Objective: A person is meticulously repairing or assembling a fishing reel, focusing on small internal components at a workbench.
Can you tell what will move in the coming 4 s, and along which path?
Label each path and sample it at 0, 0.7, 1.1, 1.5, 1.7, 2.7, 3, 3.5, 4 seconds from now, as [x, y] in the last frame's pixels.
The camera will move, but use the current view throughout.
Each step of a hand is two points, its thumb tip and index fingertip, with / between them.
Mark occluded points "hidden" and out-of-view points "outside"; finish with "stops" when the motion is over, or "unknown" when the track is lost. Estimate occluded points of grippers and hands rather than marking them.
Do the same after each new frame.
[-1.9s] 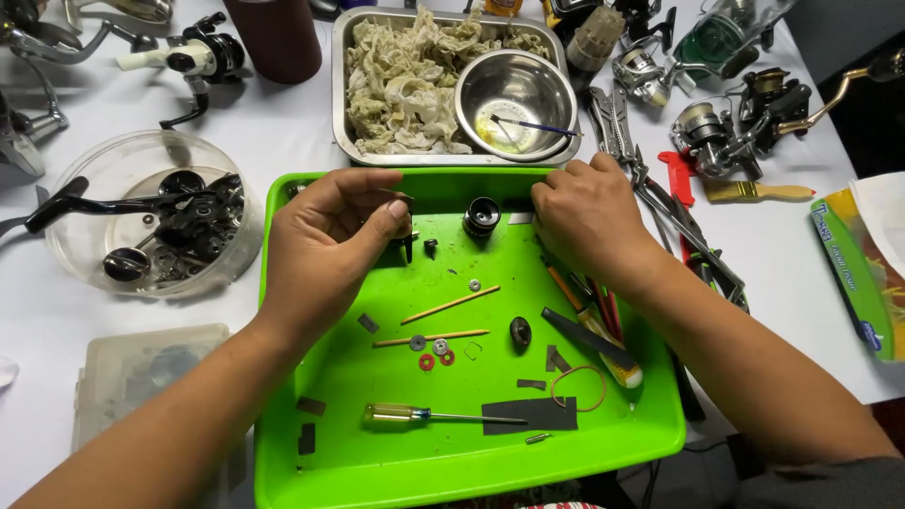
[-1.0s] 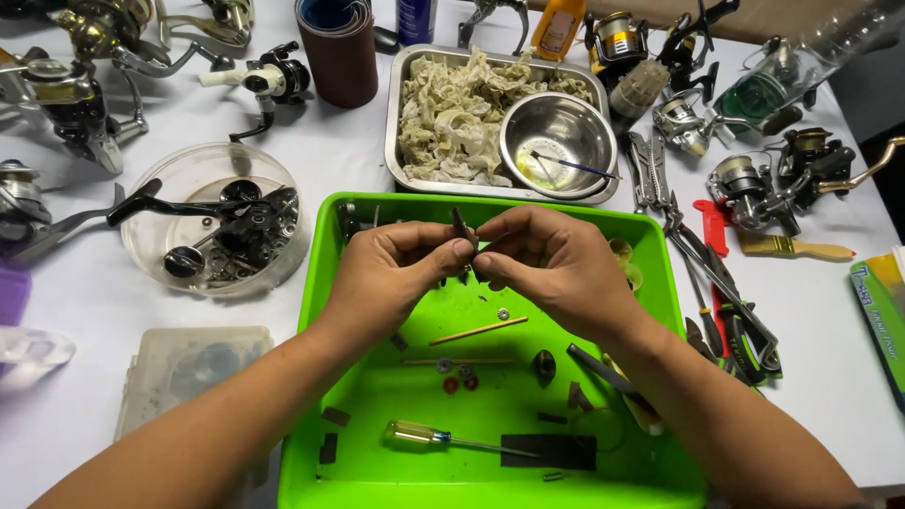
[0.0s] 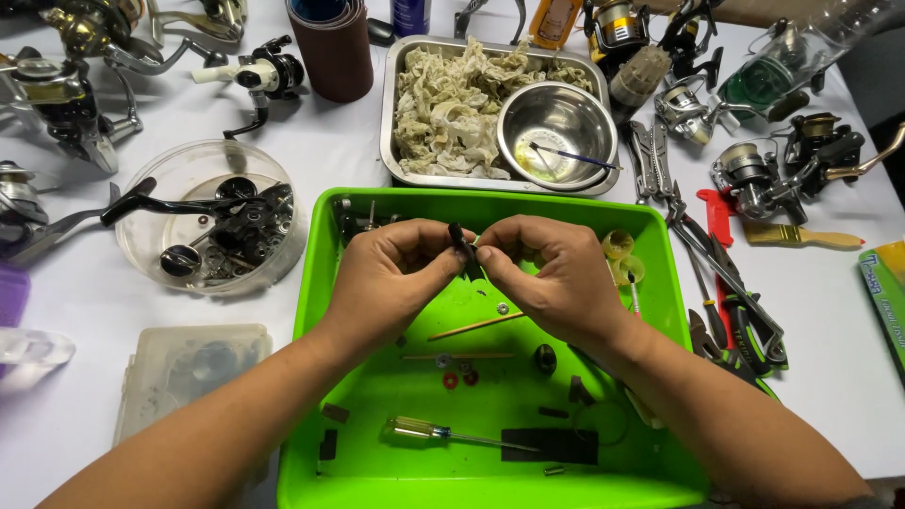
narrow dark sandpaper strip: [464, 249] [461, 248] [467, 244] [465, 237] [464, 240] [498, 203] [493, 207] [489, 209] [486, 208]
small metal washer: [477, 243] [471, 243] hidden hidden hidden hidden hidden hidden [496, 204]
left hand: [464, 253]/[471, 236] [462, 255]/[472, 243] [464, 250]/[472, 237] [461, 240]/[467, 230] [460, 244]/[466, 227] [499, 204]/[502, 198] [501, 211]/[497, 200] [497, 212]/[497, 211] [493, 212]/[500, 210]
right hand: [482, 244]/[477, 246] [476, 250]/[471, 249] [478, 243]/[474, 246] [478, 242]/[471, 245] [478, 242]/[474, 242] [515, 208]/[506, 203] [515, 206]/[504, 200] [508, 220]/[500, 218] [508, 220]/[501, 220]

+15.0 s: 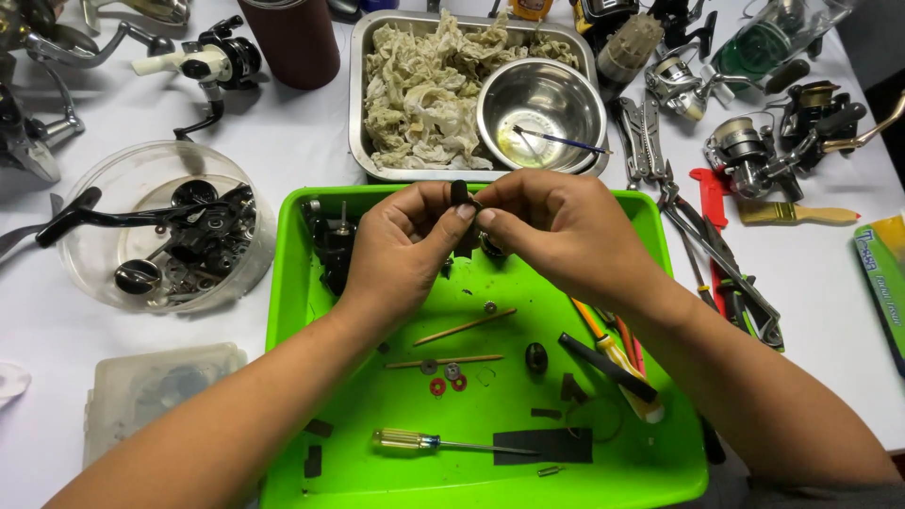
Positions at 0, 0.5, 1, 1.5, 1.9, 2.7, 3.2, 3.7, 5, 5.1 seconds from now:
narrow dark sandpaper strip: [461, 208] [468, 215] [475, 214] [472, 215] [477, 218] [477, 208] stops
left hand: [469, 210]/[471, 205] [478, 217]/[481, 210] [485, 219]/[487, 217] [476, 215]/[480, 222] [476, 217]/[482, 233] stops
right hand: [480, 218]/[474, 213] [491, 218]/[479, 222] [495, 210]/[486, 226] [497, 211]/[484, 228] [495, 218]/[495, 246] [494, 217]/[492, 245] [492, 220]/[489, 247] [492, 223]/[492, 252] stops

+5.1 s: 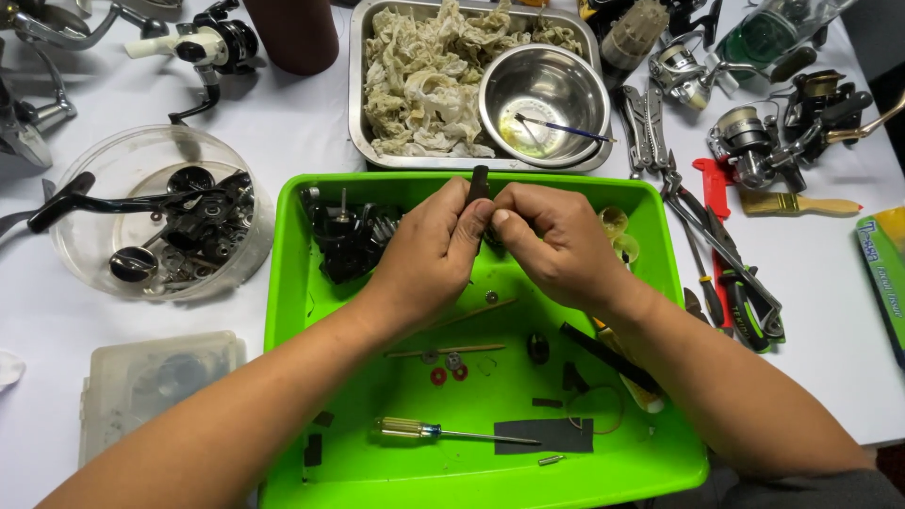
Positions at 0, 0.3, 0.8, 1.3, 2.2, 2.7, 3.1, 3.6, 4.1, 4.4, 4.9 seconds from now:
left hand: [485, 203]/[484, 225] [471, 185]/[477, 211] [483, 205]/[487, 199] [477, 199]/[485, 199] [488, 208]/[489, 215] [483, 202]/[486, 214] stops
right hand: [496, 207]/[501, 238] [514, 195]/[514, 226] [512, 197]/[516, 227] [501, 202]/[496, 229] [499, 208]/[515, 246] [495, 209]/[508, 246] [492, 217]/[504, 248] [493, 215]/[507, 248] [492, 213]/[503, 246] stops

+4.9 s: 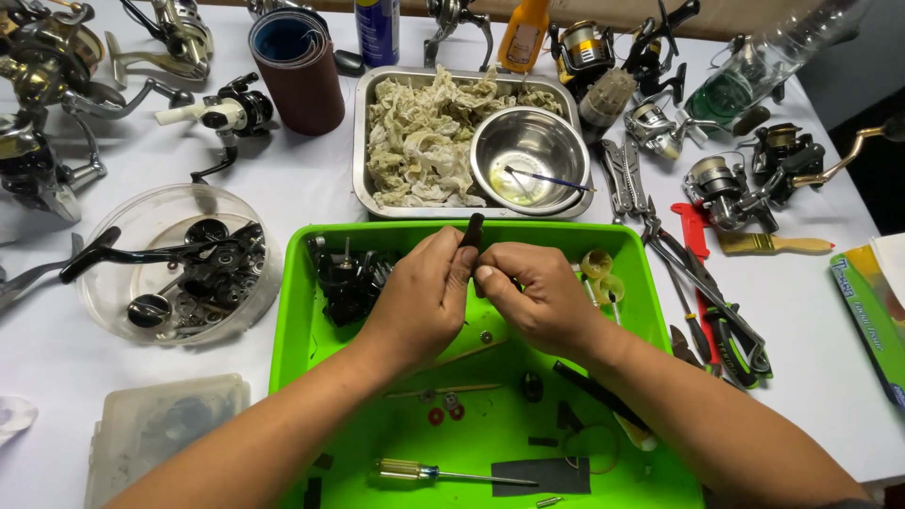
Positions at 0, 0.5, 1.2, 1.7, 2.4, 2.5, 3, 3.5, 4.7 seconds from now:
narrow dark sandpaper strip: [472, 238] [472, 238] [474, 242] [471, 240] [471, 241] [472, 236] [452, 220] [474, 236] [463, 229]
left hand: [471, 250]/[473, 264] [472, 251]/[473, 266] [475, 250]/[475, 266] [473, 250]/[473, 268] [470, 252]/[472, 266] [471, 250]/[474, 266] [456, 230]/[469, 246] [474, 247]/[480, 251] [463, 239]/[470, 235]
right hand: [481, 260]/[487, 292] [481, 257]/[493, 293] [483, 256]/[492, 290] [482, 258]/[494, 292] [480, 257]/[488, 289] [481, 255]/[486, 286] [497, 241]/[493, 270] [493, 249]/[497, 279] [487, 234]/[484, 258]

